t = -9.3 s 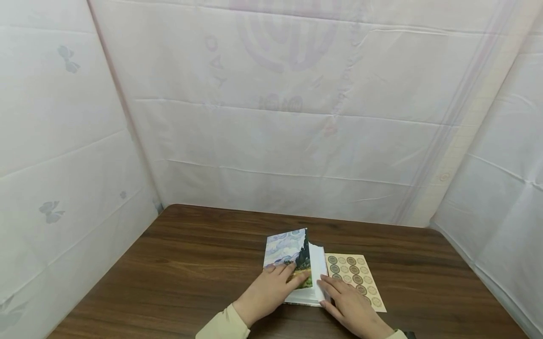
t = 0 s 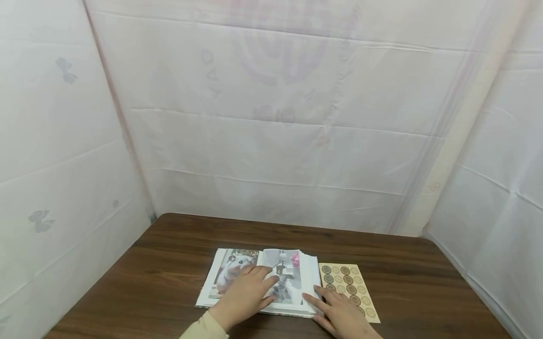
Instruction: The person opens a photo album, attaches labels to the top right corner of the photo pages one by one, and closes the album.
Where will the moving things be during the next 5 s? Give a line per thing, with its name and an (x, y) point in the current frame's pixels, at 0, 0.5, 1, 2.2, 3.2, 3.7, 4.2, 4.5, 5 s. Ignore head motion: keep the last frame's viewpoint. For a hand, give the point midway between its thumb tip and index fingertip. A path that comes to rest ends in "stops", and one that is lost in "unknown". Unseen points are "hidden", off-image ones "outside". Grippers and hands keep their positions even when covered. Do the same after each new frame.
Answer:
left hand: (270, 290) (285, 294) (279, 303) stops
right hand: (300, 307) (300, 307) (301, 307) (326, 273) (332, 276) stops

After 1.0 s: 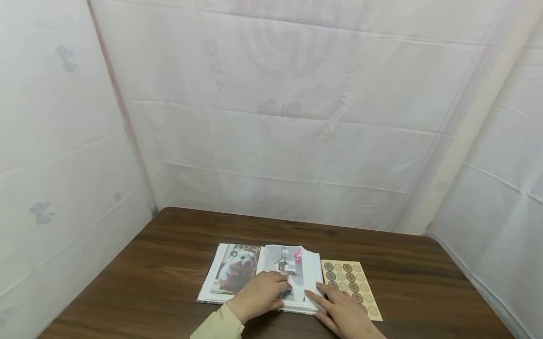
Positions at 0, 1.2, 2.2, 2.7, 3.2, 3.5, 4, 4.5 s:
right hand: (303, 304) (329, 271) (334, 273) (333, 274) (331, 276) (331, 276) (333, 277) (335, 279)

